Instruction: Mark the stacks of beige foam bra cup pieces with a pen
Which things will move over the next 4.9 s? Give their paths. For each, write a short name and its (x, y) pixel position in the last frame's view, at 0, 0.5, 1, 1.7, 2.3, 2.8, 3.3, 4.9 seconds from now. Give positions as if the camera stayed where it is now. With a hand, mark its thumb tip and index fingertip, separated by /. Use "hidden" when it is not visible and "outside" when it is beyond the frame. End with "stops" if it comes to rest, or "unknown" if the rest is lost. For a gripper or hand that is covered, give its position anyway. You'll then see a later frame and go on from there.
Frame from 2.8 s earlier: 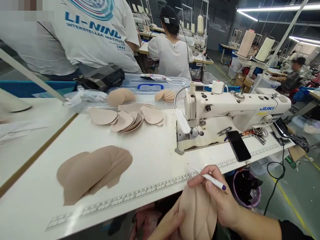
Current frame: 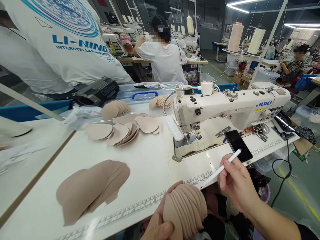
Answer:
white marking pen with purple end: (221, 169) (217, 173) (218, 174) (214, 177) (213, 179) (210, 184) (211, 182) (220, 167)
stack of beige foam bra cup pieces: hidden hidden (185, 212) (186, 212) (186, 212) (187, 212) (187, 211) (184, 205)
right hand: (225, 160)/(224, 168) (222, 163)/(220, 174) (221, 165)/(219, 176) (218, 169)/(216, 180) (215, 171)/(213, 181) (212, 176)/(209, 186) (215, 177)/(210, 183) (220, 159)/(217, 172)

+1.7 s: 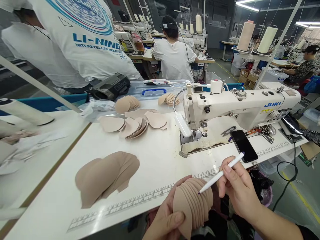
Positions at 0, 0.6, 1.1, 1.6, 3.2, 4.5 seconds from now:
white marking pen with purple end: (221, 173) (220, 175) (217, 179) (218, 178) (227, 164) (223, 172)
stack of beige foam bra cup pieces: (193, 205) (193, 205) (193, 204) (194, 204) (190, 198) (190, 199)
left hand: (183, 210)/(189, 179) (181, 211)/(189, 180) (183, 211)/(191, 179) (184, 210)/(190, 176) (181, 211)/(182, 173) (184, 211)/(186, 177)
right hand: (226, 166)/(223, 176) (223, 167)/(220, 177) (220, 172)/(216, 182) (222, 173)/(217, 179) (227, 156)/(224, 169) (221, 163)/(219, 176)

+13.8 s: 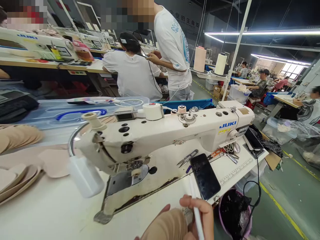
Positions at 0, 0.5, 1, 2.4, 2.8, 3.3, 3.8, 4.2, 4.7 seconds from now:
white marking pen with purple end: hidden (215, 204) (200, 219) (192, 238) outside outside outside outside outside

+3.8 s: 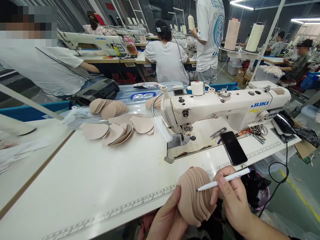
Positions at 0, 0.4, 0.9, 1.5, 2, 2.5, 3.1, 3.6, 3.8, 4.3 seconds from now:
white marking pen with purple end: (223, 180) (222, 181) (221, 181) (223, 182) (221, 185) (215, 183) (228, 184) (222, 164) (225, 164) (221, 167)
stack of beige foam bra cup pieces: (195, 196) (195, 196) (195, 195) (196, 195) (196, 197) (194, 192) (182, 187) (185, 191) stops
left hand: (182, 187)/(196, 172) (184, 186)/(197, 176) (185, 186)/(198, 175) (184, 187)/(195, 172) (183, 184)/(199, 174) (189, 200)/(173, 160) (171, 189)/(172, 170) (174, 195)/(172, 175) (168, 192)/(170, 177) (173, 195)/(173, 172)
right hand: (221, 178)/(217, 185) (219, 179)/(214, 186) (218, 179)/(214, 185) (219, 181)/(215, 187) (220, 184)/(214, 187) (199, 199)/(204, 172) (214, 182)/(213, 170) (221, 161)/(217, 166) (223, 161)/(219, 167) (219, 165)/(215, 173)

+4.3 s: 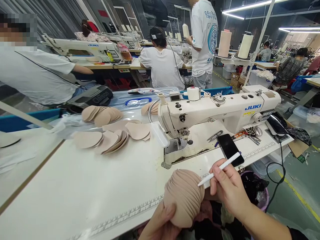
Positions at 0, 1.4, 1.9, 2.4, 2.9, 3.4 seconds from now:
white marking pen with purple end: (219, 169) (217, 179) (219, 178) (215, 180) (216, 180) (211, 187)
left hand: (172, 201)/(171, 178) (176, 196)/(178, 173) (176, 196)/(183, 180) (174, 196)/(181, 177) (177, 196)/(186, 177) (177, 195)/(187, 182)
right hand: (217, 167)/(214, 175) (215, 175)/(211, 185) (214, 177)/(210, 187) (212, 178)/(207, 188) (211, 180)/(207, 190) (204, 189)/(200, 198)

